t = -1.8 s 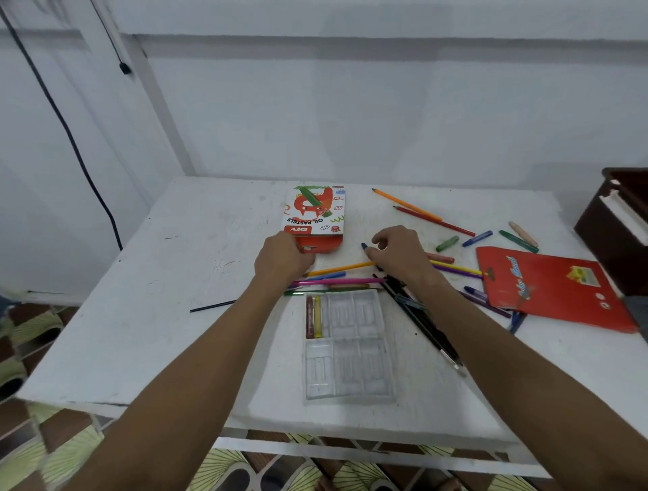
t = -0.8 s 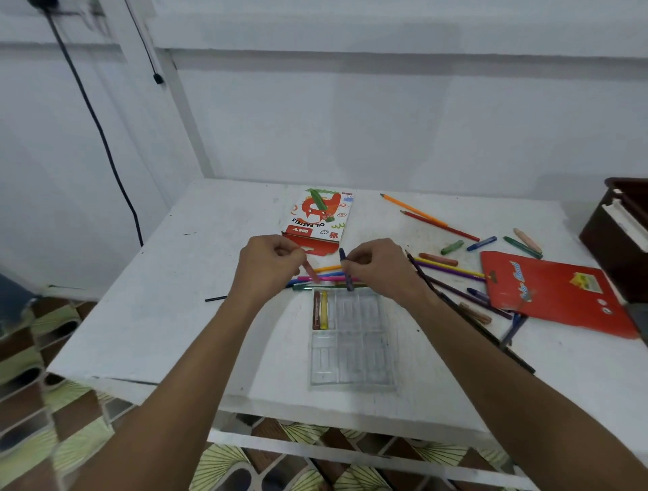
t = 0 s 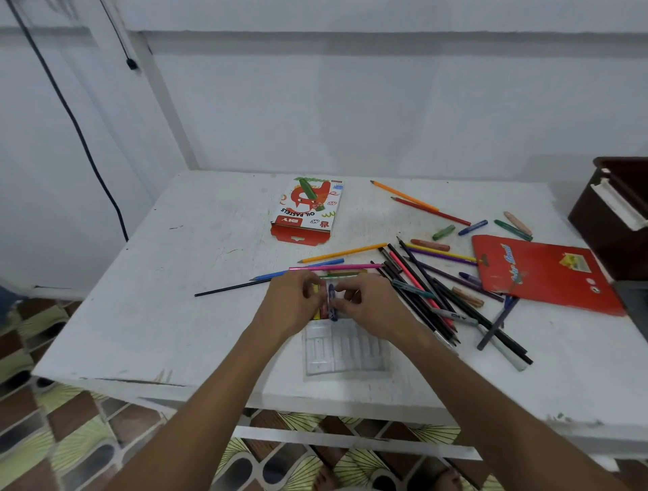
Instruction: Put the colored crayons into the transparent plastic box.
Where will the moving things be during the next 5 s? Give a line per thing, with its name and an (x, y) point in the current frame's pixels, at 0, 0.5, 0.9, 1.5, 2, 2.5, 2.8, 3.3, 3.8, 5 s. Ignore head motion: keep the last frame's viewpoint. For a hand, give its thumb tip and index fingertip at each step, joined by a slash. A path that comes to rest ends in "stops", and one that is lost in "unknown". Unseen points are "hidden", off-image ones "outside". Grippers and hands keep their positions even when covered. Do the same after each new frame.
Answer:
ochre crayon: hidden hidden hidden (355, 271) (355, 268) (331, 255) (331, 272) hidden hidden (341, 301)
black crayon: hidden hidden hidden hidden hidden (382, 258) (369, 263) (345, 294) (345, 298) (349, 303)
pink pencil: (334, 267) (334, 267) (334, 267) (357, 264) (347, 250) (346, 251) (343, 247) stops
left hand: (324, 285)/(323, 279) (326, 294)/(331, 288) (328, 298)/(332, 290) (345, 264)/(348, 261) (348, 269)/(346, 265) (337, 255)/(326, 258) (334, 270)/(327, 266) (344, 292)/(339, 286) (346, 298)/(347, 296) (353, 312)/(349, 288)
right hand: (331, 298)/(328, 300) (327, 301)/(329, 303) (329, 305)/(324, 294) (385, 271)/(381, 263) (392, 260)/(395, 264) (402, 265)/(399, 267) (377, 272)/(375, 276) (349, 302)/(350, 302) (350, 303)/(338, 289) (348, 305)/(337, 285)

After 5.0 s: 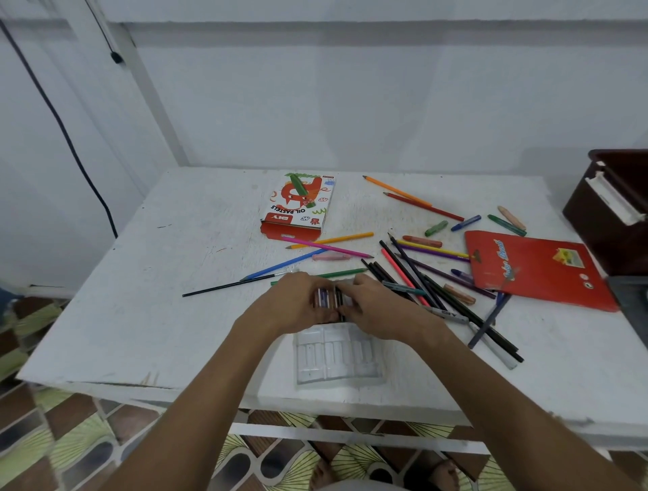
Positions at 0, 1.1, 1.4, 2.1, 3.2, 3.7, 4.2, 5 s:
light pink crayon: (331, 257) (342, 258) (338, 257) (345, 291) (348, 301) stops
teal crayon: (407, 290) (398, 288) (395, 283) (358, 294) stops
left hand: (342, 311)/(339, 287) (341, 257)/(338, 252) (340, 255)/(333, 254) (349, 287)/(342, 282) (353, 294)/(359, 280) (350, 299)/(350, 296) (364, 295)/(364, 276) (439, 308)/(433, 305)
right hand: (338, 305)/(326, 284) (408, 288)/(404, 279) (402, 282)/(398, 277) (347, 284)/(360, 271) (356, 300)/(348, 292) (358, 303)/(350, 284) (410, 295)/(405, 278) (454, 288)/(454, 289)

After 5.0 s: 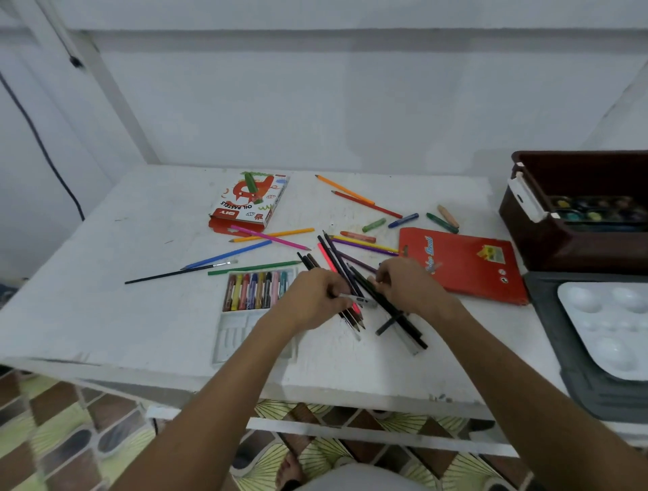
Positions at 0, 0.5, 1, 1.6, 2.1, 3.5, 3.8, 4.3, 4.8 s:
grey crayon: (356, 300) (252, 291) (219, 337) stops
orange crayon: (374, 281) (302, 285) (289, 290) stops
white crayon: (408, 341) hidden hidden hidden hidden (406, 338) (399, 326) (295, 254) (225, 322)
purple crayon: (388, 269) (388, 269) (388, 269) (388, 269) (388, 269) (389, 268) (385, 270) (341, 243) (251, 322)
left hand: (351, 297)/(348, 294) (256, 272)/(259, 268) (222, 315)/(218, 302) (226, 336)/(229, 323) (223, 340)/(227, 321) (386, 316)/(398, 310) (381, 312)/(388, 310) (316, 260)/(316, 255) (219, 295)/(224, 294)
right hand: (376, 280)/(379, 281) (301, 284)/(299, 276) (284, 286)/(290, 277) (285, 290)/(285, 270) (284, 289)/(285, 275) (389, 274)/(392, 268) (388, 276)/(394, 270) (341, 250)/(340, 250) (240, 311)/(250, 315)

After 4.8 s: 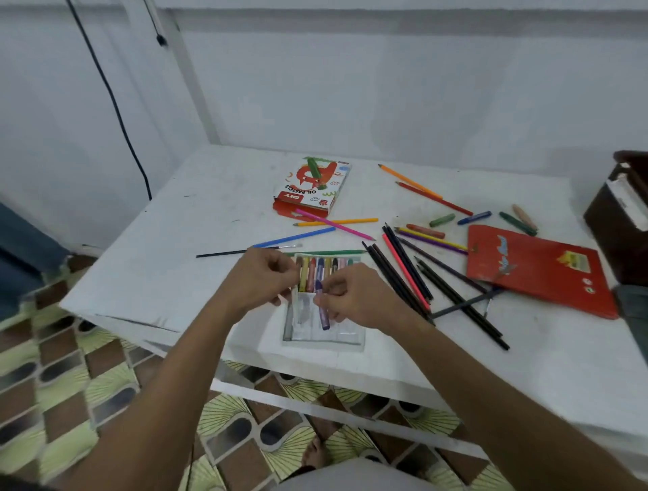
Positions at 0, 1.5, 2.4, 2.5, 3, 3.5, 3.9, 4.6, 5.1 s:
white crayon: (302, 304) (297, 318) (299, 308) (299, 307) (299, 311) (298, 313) (298, 314) hidden hidden
purple crayon: (322, 307) (303, 319) (304, 317) (305, 316) (305, 317) (305, 318) (304, 317) (304, 325) (304, 325)
left hand: (294, 276)/(298, 276) (301, 336)/(304, 301) (301, 325)/(302, 271) (302, 325)/(305, 273) (304, 328)/(309, 283) (300, 328)/(307, 283) (301, 328)/(307, 289) (406, 216)/(406, 207) (412, 222)/(413, 225)
right hand: (315, 294)/(322, 300) (300, 323)/(296, 295) (302, 315)/(299, 286) (302, 315)/(298, 287) (303, 316)/(300, 289) (304, 318)/(299, 294) (303, 320)/(299, 292) (448, 218)/(443, 211) (439, 219)/(434, 218)

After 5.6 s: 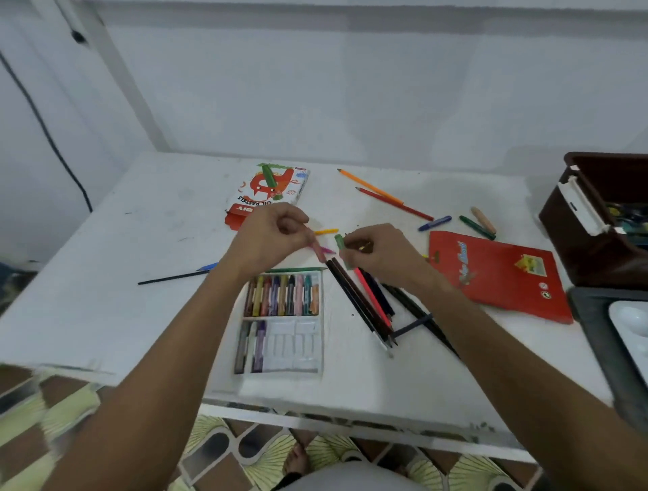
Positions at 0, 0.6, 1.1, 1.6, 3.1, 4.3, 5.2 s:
red-orange crayon: (316, 246) (261, 342) (264, 348) (265, 349) hidden (271, 344) (271, 344)
light green crayon: (341, 246) (283, 337) (278, 343) (275, 347) hidden (283, 337) (283, 337)
blue crayon: (435, 223) (435, 223) (435, 223) (435, 223) (435, 223) (325, 258) (282, 345)
dark green crayon: (477, 227) (477, 227) (477, 227) (477, 227) (475, 222) (346, 275) (297, 342)
left hand: (313, 235)/(308, 225) (265, 315)/(264, 314) (264, 328)/(269, 321) (268, 339)/(282, 317) (424, 220)/(419, 210) (319, 242)/(319, 234) (293, 320)/(289, 300)
right hand: (342, 251)/(340, 252) (278, 336)/(284, 311) (283, 337)/(285, 316) (270, 348)/(262, 318) (489, 230)/(487, 223) (346, 279)/(348, 277) (293, 336)/(296, 316)

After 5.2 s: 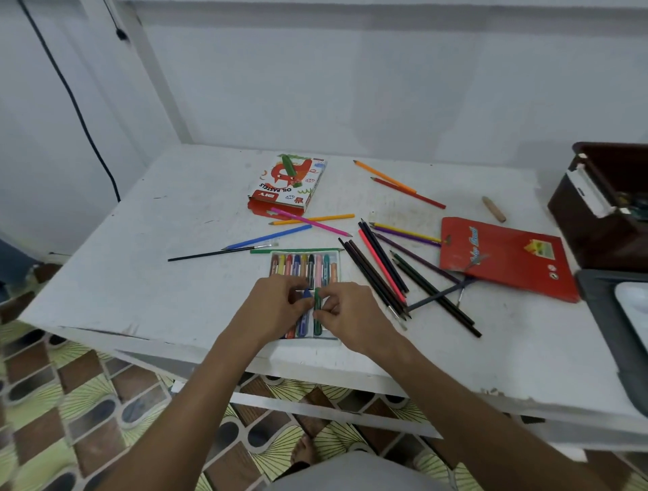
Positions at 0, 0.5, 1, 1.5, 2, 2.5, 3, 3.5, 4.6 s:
red colored-pencil pack: (507, 257) (507, 257) (507, 257) (507, 257) (507, 257) (504, 254) (505, 253) (456, 212) (413, 216)
left hand: (314, 292)/(309, 276) (312, 307)/(312, 292) (311, 315)/(316, 292) (311, 317)/(315, 294) (363, 272)/(359, 261) (463, 248)/(446, 241) (467, 250)/(439, 232) (420, 205)/(425, 198) (481, 251)/(468, 260)
right hand: (315, 307)/(316, 290) (313, 313)/(313, 282) (316, 319)/(312, 288) (312, 324)/(313, 291) (397, 278)/(394, 259) (537, 274)/(561, 261) (541, 275)/(558, 256) (531, 291)/(537, 276) (486, 220)/(494, 209)

